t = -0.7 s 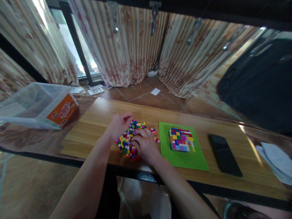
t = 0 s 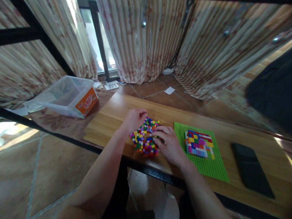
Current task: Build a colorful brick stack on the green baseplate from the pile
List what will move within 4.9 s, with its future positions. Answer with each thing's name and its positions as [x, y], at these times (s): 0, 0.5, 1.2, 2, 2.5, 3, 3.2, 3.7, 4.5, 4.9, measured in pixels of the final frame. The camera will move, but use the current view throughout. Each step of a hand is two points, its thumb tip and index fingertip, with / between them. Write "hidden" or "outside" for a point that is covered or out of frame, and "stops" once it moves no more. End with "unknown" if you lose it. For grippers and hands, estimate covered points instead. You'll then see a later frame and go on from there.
small orange brick: hidden hidden hidden hidden hidden [173, 129] [176, 129] [179, 129] [214, 147] [210, 147]
left hand: [146, 115]/[149, 115] [145, 115]/[148, 116] [146, 117]/[149, 117] [147, 117]/[149, 118] [150, 118]/[152, 118] [174, 132]/[177, 132] [175, 131]/[179, 131] [177, 131]/[181, 131] [179, 132]/[182, 133] [178, 133]/[181, 135]
right hand: [155, 137]/[150, 136] [155, 159]/[154, 156] [152, 153]/[150, 152] [146, 153]/[142, 154] [150, 147]/[146, 147] [176, 132]/[173, 128] [179, 131]/[176, 128] [183, 131]/[178, 130] [220, 149]/[215, 150] [215, 147]/[212, 149]

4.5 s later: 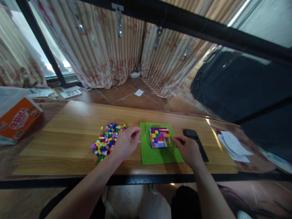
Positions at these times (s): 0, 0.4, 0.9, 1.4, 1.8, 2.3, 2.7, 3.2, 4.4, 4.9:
small orange brick: [171, 138] [168, 139] [169, 139] [169, 139] [161, 139] [148, 138] [149, 139] [170, 136] [167, 138] [167, 137]
left hand: [140, 134]/[143, 134] [140, 135]/[143, 135] [141, 136]/[144, 136] [142, 137]/[145, 135] [146, 137]/[147, 135] [150, 140]/[151, 135] [150, 141]/[152, 136] [145, 139]/[148, 135] [145, 140]/[147, 136] [137, 131]/[138, 127]
right hand: [174, 139]/[172, 141] [171, 138]/[170, 140] [171, 138]/[169, 140] [170, 138]/[168, 141] [175, 132]/[172, 131] [150, 140]/[147, 138] [152, 140]/[150, 140] [172, 137]/[171, 137] [167, 139]/[169, 137] [182, 129]/[184, 128]

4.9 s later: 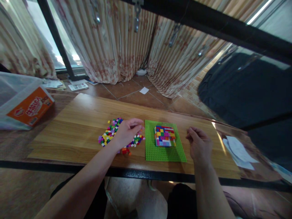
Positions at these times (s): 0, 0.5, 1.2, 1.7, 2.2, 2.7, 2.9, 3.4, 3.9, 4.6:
small red-orange brick: hidden hidden [140, 142] [170, 135] [170, 136] [170, 137] stops
left hand: [143, 127]/[144, 124] [136, 122]/[137, 119] [135, 122]/[136, 119] [136, 122]/[137, 119] [136, 122]/[137, 119] [136, 122]/[137, 119] [136, 122]/[137, 119] [135, 121]/[135, 118] [132, 121]/[134, 118] [130, 121]/[133, 118]
right hand: [188, 129]/[190, 129] [134, 155]/[131, 153] [143, 144]/[140, 144] [172, 137]/[170, 135] [171, 138]/[170, 136] [171, 138]/[172, 136] [170, 138]/[172, 136] [179, 132]/[180, 132] [134, 151]/[128, 150] [127, 152]/[125, 150]

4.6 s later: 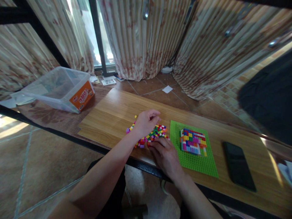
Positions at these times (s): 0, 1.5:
small orange brick: [149, 144] [202, 144]
right hand: [151, 147]/[149, 145] [205, 146]/[201, 142]

